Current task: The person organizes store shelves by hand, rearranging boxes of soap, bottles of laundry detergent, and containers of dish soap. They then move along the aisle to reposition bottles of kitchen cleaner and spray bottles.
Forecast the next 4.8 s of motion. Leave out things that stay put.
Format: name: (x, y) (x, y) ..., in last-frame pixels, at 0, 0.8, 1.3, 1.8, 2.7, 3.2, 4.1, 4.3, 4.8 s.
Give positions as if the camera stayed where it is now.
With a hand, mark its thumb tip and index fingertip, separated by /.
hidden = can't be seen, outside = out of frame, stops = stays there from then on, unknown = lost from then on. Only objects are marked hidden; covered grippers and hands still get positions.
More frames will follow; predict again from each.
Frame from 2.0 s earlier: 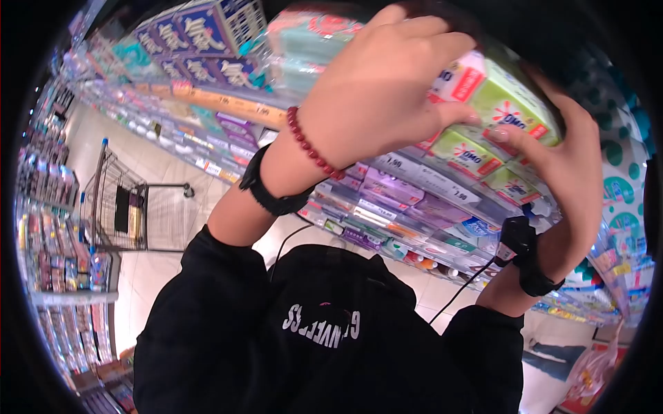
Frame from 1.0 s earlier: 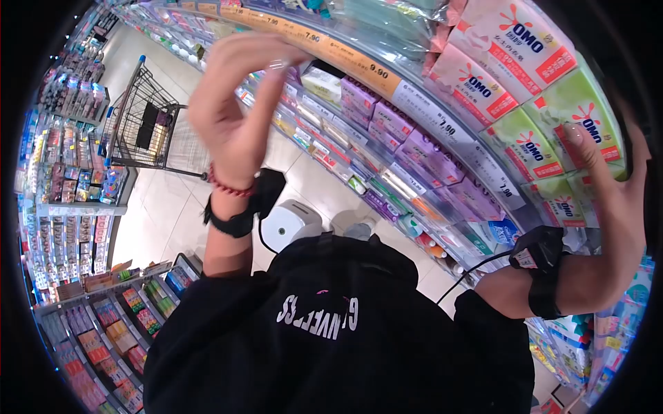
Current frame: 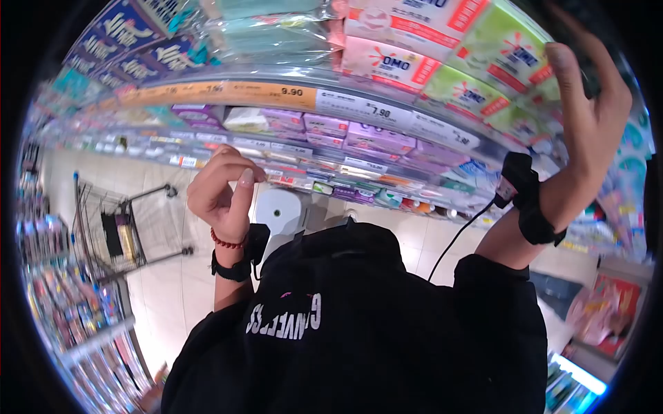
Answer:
left hand: (248, 173)/(255, 175) (226, 172)/(223, 167) (353, 142)/(348, 115) (353, 143)/(339, 126) (265, 250)/(249, 224) (267, 248)/(266, 240) (329, 188)/(336, 195) (351, 171)/(353, 184) (358, 162)/(360, 164)
right hand: (533, 51)/(572, 26) (429, 160)/(456, 141) (428, 160)/(441, 132) (422, 159)/(437, 137) (418, 157)/(446, 123) (460, 196)/(472, 186) (427, 218)/(429, 215) (449, 229)/(451, 225) (459, 248)/(462, 246)

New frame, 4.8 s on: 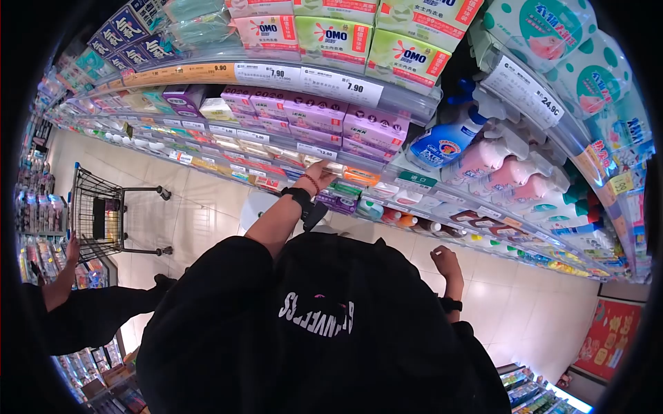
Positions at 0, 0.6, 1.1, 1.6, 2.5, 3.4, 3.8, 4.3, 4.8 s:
left hand: (327, 160)/(331, 163) (317, 168)/(321, 158) (322, 168)/(323, 164) (325, 171)/(324, 164) (291, 158)/(286, 144) (292, 161)/(287, 151) (247, 153)/(253, 162) (215, 190)/(224, 200) (217, 194)/(227, 203)
right hand: (430, 254)/(434, 252) (409, 245)/(413, 245) (411, 262)/(415, 264) (409, 257)/(413, 258) (408, 255)/(412, 256) (409, 246)/(413, 246) (407, 175)/(420, 152) (348, 143)/(370, 100) (339, 138)/(360, 102)

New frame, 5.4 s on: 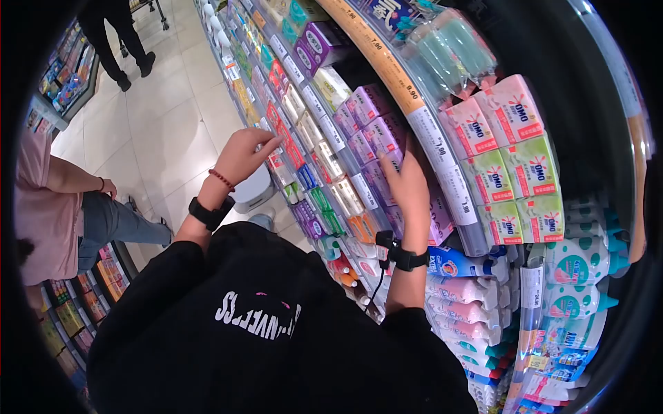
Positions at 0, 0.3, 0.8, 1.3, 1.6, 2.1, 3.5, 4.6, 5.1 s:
left hand: (279, 142)/(274, 148) (349, 170)/(347, 160) (366, 176)/(365, 163) (357, 154)/(355, 142) (358, 149)/(358, 133) (351, 144)/(349, 134) (333, 106)/(344, 96) (351, 136)/(357, 93) (308, 126)/(294, 132)
right hand: (383, 154)/(405, 141) (370, 131)/(396, 117) (367, 131)/(394, 125) (360, 102)/(376, 96) (365, 109)/(374, 104) (378, 115)/(388, 106) unknown

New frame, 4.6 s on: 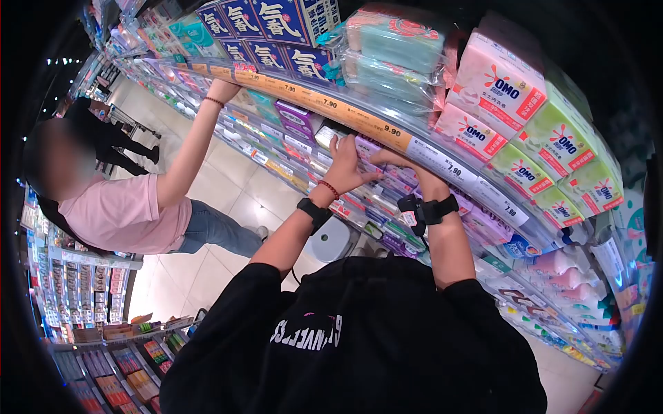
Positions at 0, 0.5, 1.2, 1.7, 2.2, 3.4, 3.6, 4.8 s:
blue spray bottle: (525, 246) (525, 246) (525, 246) (535, 232) (530, 237) (531, 247) stops
left hand: (379, 178)/(359, 135) (332, 203)/(325, 214) (508, 274)/(519, 250) (554, 246)/(548, 225) (548, 250)/(544, 231) (555, 271)/(558, 245) (553, 273)/(557, 245) (550, 275)/(554, 248)

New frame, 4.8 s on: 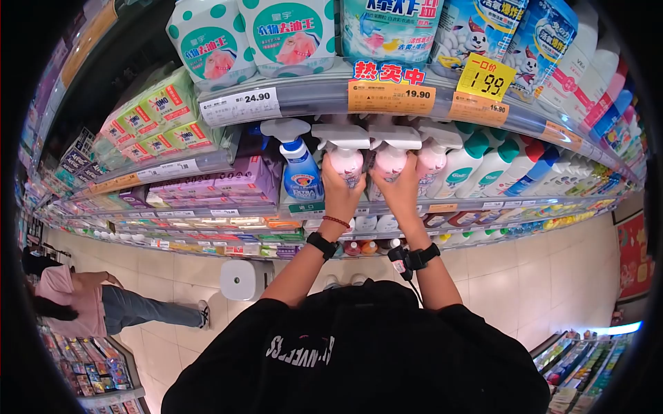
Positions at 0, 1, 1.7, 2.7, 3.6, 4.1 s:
white bottle with green cap: (461, 168) (461, 168) (461, 168) (461, 168) (478, 167) (482, 170)
left hand: (363, 177)/(328, 151) (361, 178)/(326, 156) (305, 230)/(314, 202) (473, 186)/(473, 157) (487, 146)/(477, 132) (485, 145)/(475, 135)
right hand: (375, 171)/(403, 148) (415, 162)/(439, 144) (444, 225)/(443, 217) (517, 185)/(520, 175) (494, 141)/(499, 128) (502, 142)/(506, 131)

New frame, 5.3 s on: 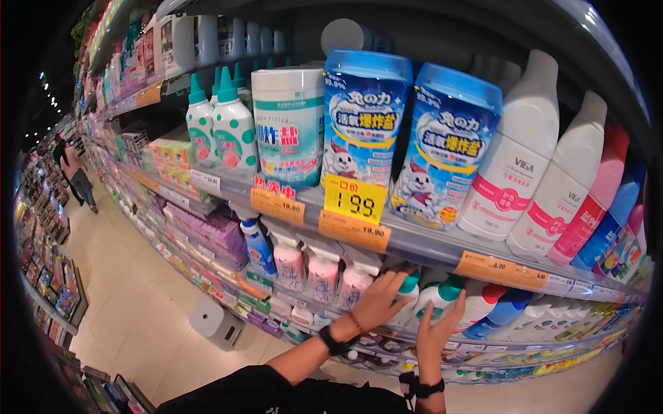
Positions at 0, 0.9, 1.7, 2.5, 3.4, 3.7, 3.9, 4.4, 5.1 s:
white bottle with green cap: (401, 298) (368, 284) stops
white bottle with green cap: (435, 303) hidden hidden hidden (401, 292) stops
blue rabbit-print detergent tub: (363, 126) (363, 126) (363, 126) (371, 123) (379, 129) stops
teal polka-dot nozzle bottle: (202, 129) (202, 129) (202, 129) (202, 129) (202, 129) (205, 127) (204, 127) (185, 114) (185, 114)
left hand: (410, 300)/(410, 271) (208, 242)/(215, 240) (223, 251)/(232, 252) (207, 257)/(214, 257) (189, 121)/(179, 109) (208, 104)/(206, 103) (207, 104)/(206, 103) (226, 106)/(203, 78) (237, 98)/(235, 78)
right hand: (434, 307)/(461, 293) (407, 162)/(476, 147) (403, 172)/(484, 152) (329, 143)/(375, 92) (405, 234)/(414, 216) (451, 261)/(454, 252) (455, 264)/(458, 255) (452, 257)/(453, 250) (450, 255)/(448, 254)

